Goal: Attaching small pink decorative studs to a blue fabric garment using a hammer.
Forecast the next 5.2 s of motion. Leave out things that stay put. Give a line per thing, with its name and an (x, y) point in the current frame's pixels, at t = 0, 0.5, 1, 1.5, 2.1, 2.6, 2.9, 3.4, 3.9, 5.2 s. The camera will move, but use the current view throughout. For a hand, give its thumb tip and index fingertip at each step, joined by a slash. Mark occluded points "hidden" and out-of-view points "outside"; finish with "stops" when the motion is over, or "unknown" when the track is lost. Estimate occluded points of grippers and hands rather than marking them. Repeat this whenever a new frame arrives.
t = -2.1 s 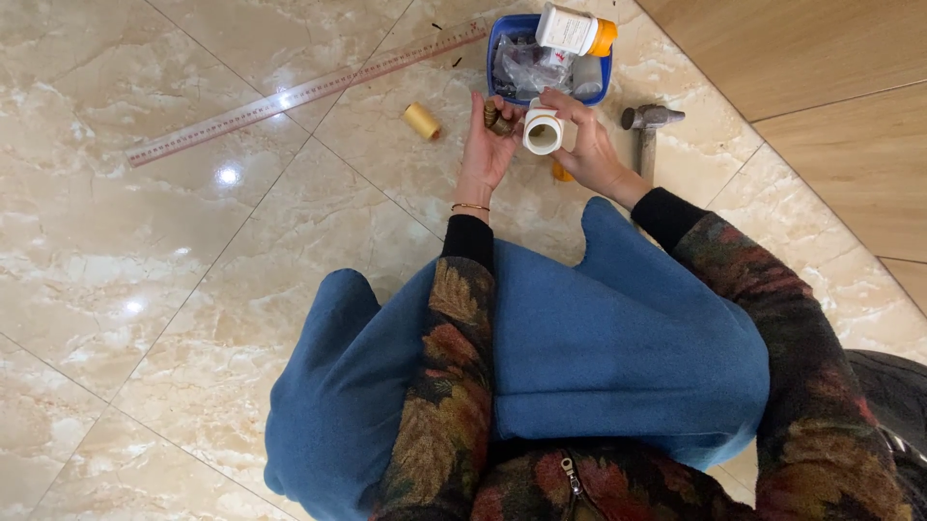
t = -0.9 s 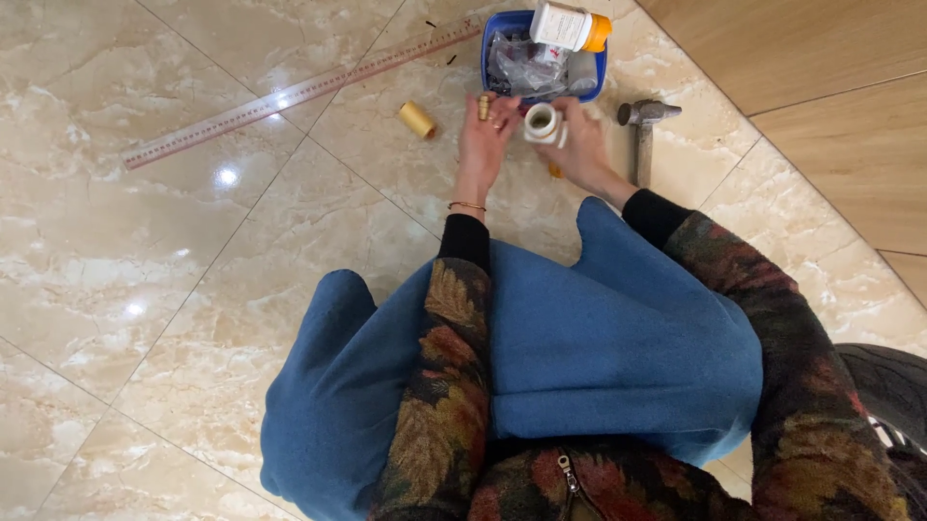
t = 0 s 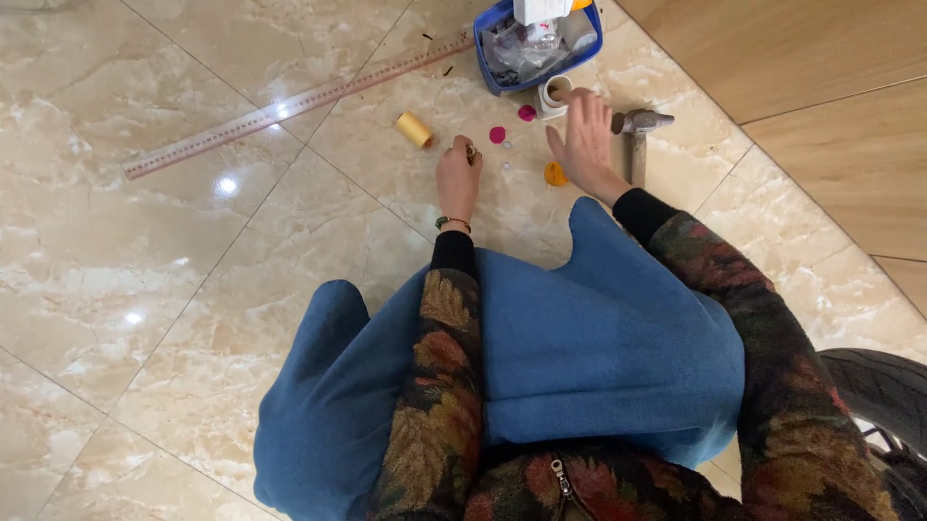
pink fabric disc: (497, 135) (497, 135) (497, 135) (497, 135) (509, 130) (529, 61) (562, 38) (556, 31) (541, 64) (472, 156)
left hand: (477, 155)/(471, 149) (450, 134)/(461, 146) (462, 154)/(470, 147) (479, 169)/(456, 157) (481, 174)/(478, 157) (516, 68)/(529, 60) (557, 56)/(564, 35) (552, 54)/(558, 28) (541, 53)/(549, 59) (470, 159)/(470, 156)
right hand: (551, 128)/(561, 93) (520, 153)/(519, 121) (494, 170)/(483, 150) (516, 140)/(508, 125) (521, 136)/(524, 131) (550, 76)/(549, 75) (576, 59)/(574, 57) (584, 54)/(576, 48) (577, 58)/(550, 54) (529, 144)/(524, 136)

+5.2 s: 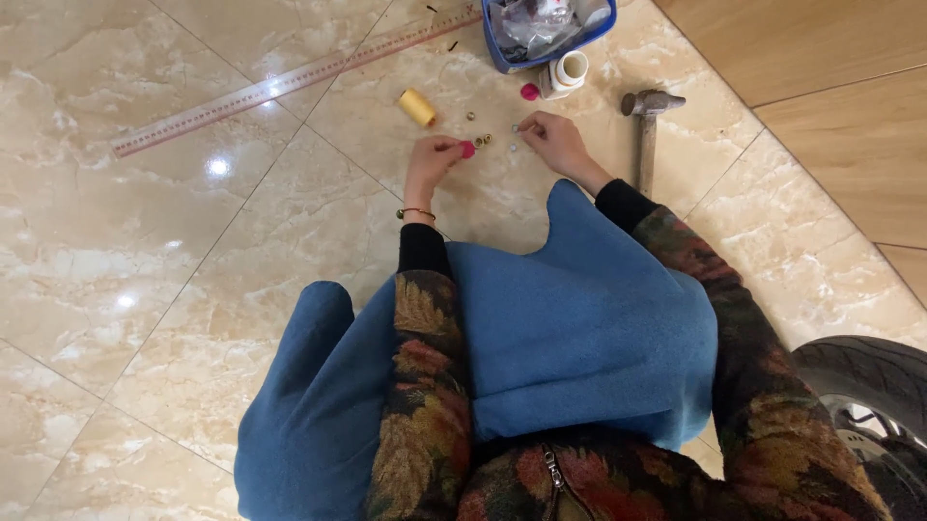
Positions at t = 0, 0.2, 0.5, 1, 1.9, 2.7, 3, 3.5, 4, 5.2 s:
pink fabric disc: (466, 149) (468, 156) (472, 155) (480, 150) stops
small silver button shell: (516, 129) (516, 129) (519, 135) (507, 139) (482, 146) (483, 149) (483, 149) (483, 148) (483, 148) hidden
right hand: (526, 136)/(521, 127) (529, 138)/(523, 128) (521, 142)/(521, 129) (519, 142)/(520, 132) (489, 154)/(487, 142) (496, 153)/(489, 139) (498, 142)/(496, 128) (494, 147)/(491, 136) (496, 142)/(494, 135) (482, 151)/(482, 138)

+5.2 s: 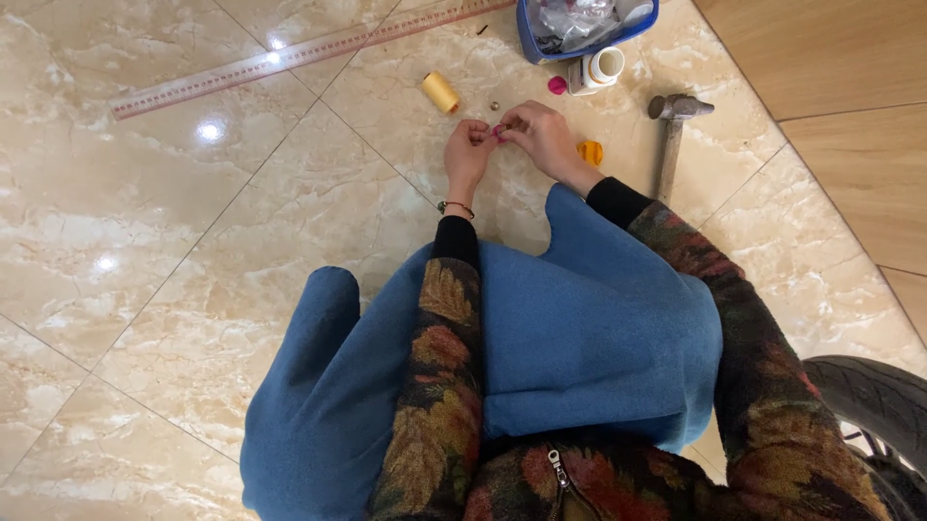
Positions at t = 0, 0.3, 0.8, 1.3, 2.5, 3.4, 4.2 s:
right hand: (502, 137)/(503, 123) (501, 137)/(501, 127) (503, 134)/(502, 125) (518, 114)/(516, 106) (514, 120)/(510, 93) (509, 112)/(514, 105) (505, 138)/(499, 118)

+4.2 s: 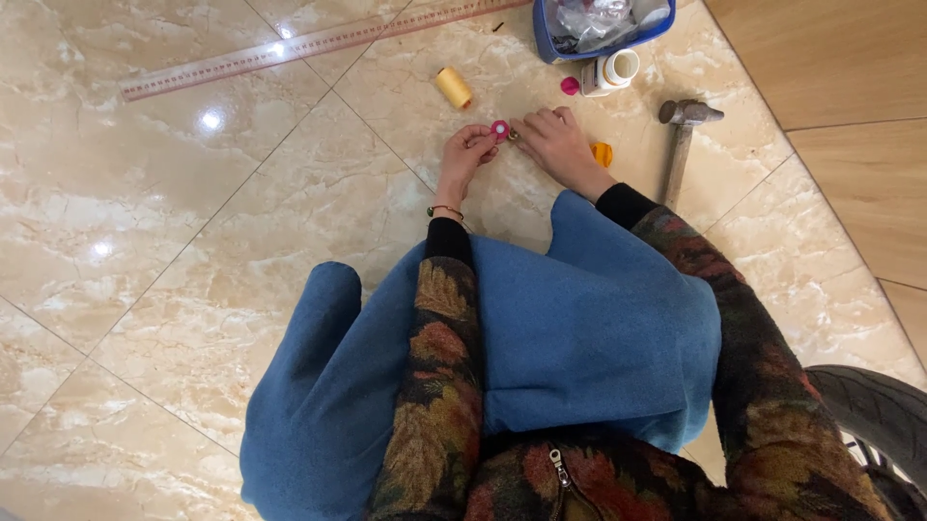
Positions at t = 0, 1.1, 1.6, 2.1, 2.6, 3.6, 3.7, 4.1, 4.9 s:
brass plunger: hidden (553, 110) (553, 110) (553, 110) (553, 110) (542, 120) (531, 123) (518, 129) (518, 133)
right hand: (514, 139)/(509, 118) (528, 138)/(507, 121) (512, 125)/(501, 120) (524, 112)/(511, 120) (526, 122)/(517, 126) (540, 128)/(539, 116) (530, 127)/(529, 116) (517, 133)/(514, 124) (517, 136)/(513, 128)

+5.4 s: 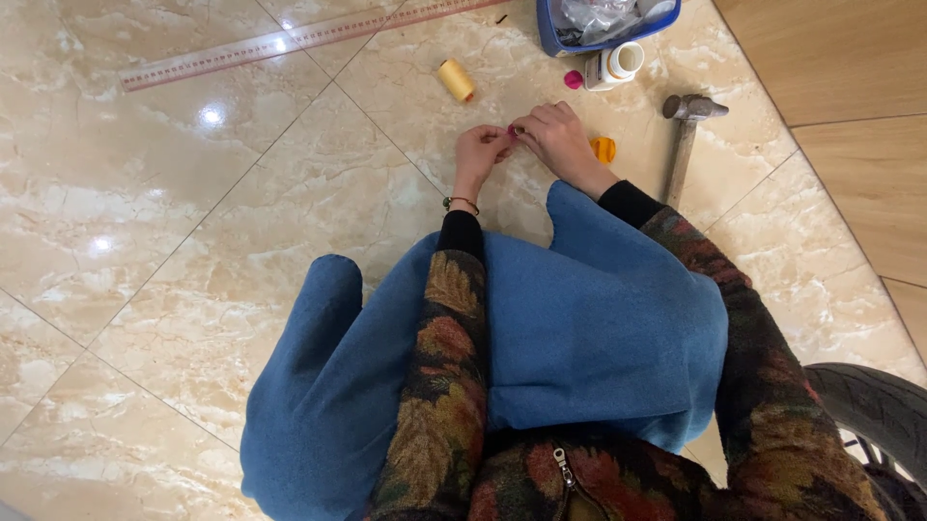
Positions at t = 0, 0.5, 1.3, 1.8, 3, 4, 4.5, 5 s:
brass plunger: (519, 129) (523, 120) (529, 106) stops
left hand: (511, 137)/(508, 137) (511, 140)/(505, 132) (510, 141)/(512, 126) (514, 138)/(516, 121) (514, 141)/(515, 125) (513, 137)/(513, 122) (517, 139)/(513, 123) (517, 135)/(519, 116)
right hand: (517, 135)/(515, 125) (513, 134)/(515, 128) (529, 115)/(530, 105) (544, 118)/(543, 103) (513, 130)/(521, 130) (522, 133)/(513, 125) (525, 143)/(529, 136) (520, 123)/(519, 120)

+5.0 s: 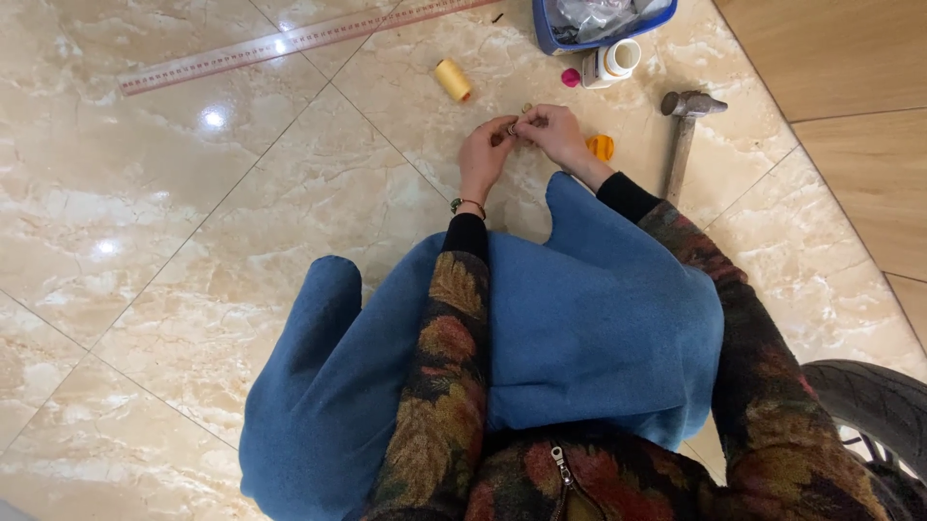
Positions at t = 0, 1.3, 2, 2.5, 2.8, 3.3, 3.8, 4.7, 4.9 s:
hammer: (684, 135) (684, 135) (684, 135) (684, 135) (684, 135) (684, 135) (684, 135) (686, 140) (589, 134)
brass plunger: (527, 109) (527, 109) (527, 109) (527, 109) (527, 109) (523, 117) (517, 122) (508, 131) (509, 130)
right hand: (518, 128)/(518, 124) (521, 127)/(518, 119) (521, 132)/(517, 126) (539, 120)/(533, 117) (584, 127)/(582, 107) (524, 121)/(514, 108) (510, 134)/(500, 113) (664, 145)/(684, 135) (573, 155)/(593, 139)

